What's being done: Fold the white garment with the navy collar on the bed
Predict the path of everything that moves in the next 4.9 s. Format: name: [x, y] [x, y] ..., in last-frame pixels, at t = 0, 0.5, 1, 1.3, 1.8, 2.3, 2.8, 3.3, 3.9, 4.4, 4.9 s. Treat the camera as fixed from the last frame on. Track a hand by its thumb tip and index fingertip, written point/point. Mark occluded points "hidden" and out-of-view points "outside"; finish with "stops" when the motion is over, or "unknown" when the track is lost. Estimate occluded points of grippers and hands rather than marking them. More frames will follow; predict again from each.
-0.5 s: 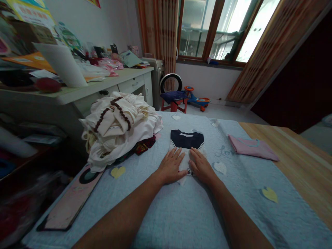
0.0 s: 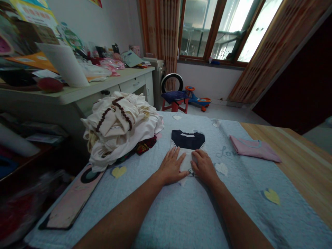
left hand: [188, 174]/[186, 154] [188, 166]/[188, 153] [189, 171]/[189, 155] [190, 172]/[189, 155] [191, 178]/[187, 154] [190, 182]/[186, 154] [189, 175]/[186, 155] [185, 174]/[186, 155] [185, 175]/[185, 155] [183, 180]/[184, 158] [182, 172]/[191, 165]
right hand: [193, 161]/[191, 154] [196, 158]/[191, 153] [195, 160]/[192, 153] [191, 164]/[192, 152] [189, 165]/[192, 152] [186, 172]/[191, 154] [190, 172]/[191, 155] [195, 173]/[191, 156] [195, 176]/[197, 153] [203, 178]/[200, 156] [203, 179]/[193, 162]

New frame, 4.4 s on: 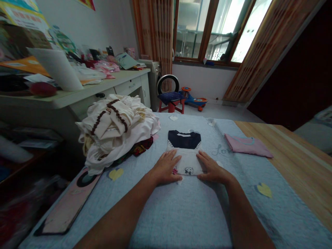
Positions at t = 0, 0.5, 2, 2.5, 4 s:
left hand: [180, 179]/[181, 157] [179, 172]/[188, 164] [170, 162]/[173, 155] [171, 159]/[175, 154] [170, 153]/[176, 148]
right hand: [199, 176]/[196, 155] [199, 177]/[190, 161] [203, 158]/[199, 156] [203, 161]/[198, 158] [203, 154]/[204, 149]

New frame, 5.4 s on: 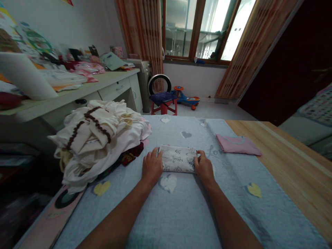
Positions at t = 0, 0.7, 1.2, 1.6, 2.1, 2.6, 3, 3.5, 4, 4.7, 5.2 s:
left hand: [160, 160]/[163, 152] [180, 178]/[181, 161] [180, 177]/[181, 161] [181, 178]/[181, 162] [177, 170]/[176, 158] [177, 157]/[176, 150] [177, 158]/[177, 150] [174, 157]/[176, 149] [172, 156]/[173, 148] [173, 157]/[177, 151] [177, 158]/[177, 150]
right hand: [196, 157]/[196, 153] [198, 156]/[198, 154] [196, 158]/[194, 153] [183, 161]/[181, 153] [182, 161]/[184, 151] [182, 162]/[183, 152] [182, 162]/[184, 152] [179, 158]/[176, 151] [178, 158]/[181, 148] [179, 157]/[183, 147] [184, 155]/[180, 149]

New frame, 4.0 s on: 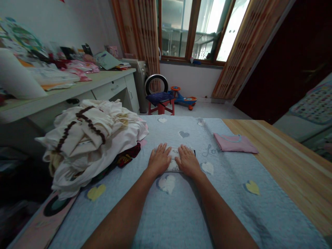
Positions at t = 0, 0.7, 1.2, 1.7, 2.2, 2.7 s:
right hand: [176, 158]/[179, 148] [177, 157]/[181, 147] [182, 155]/[178, 149] [178, 157]/[177, 149] stops

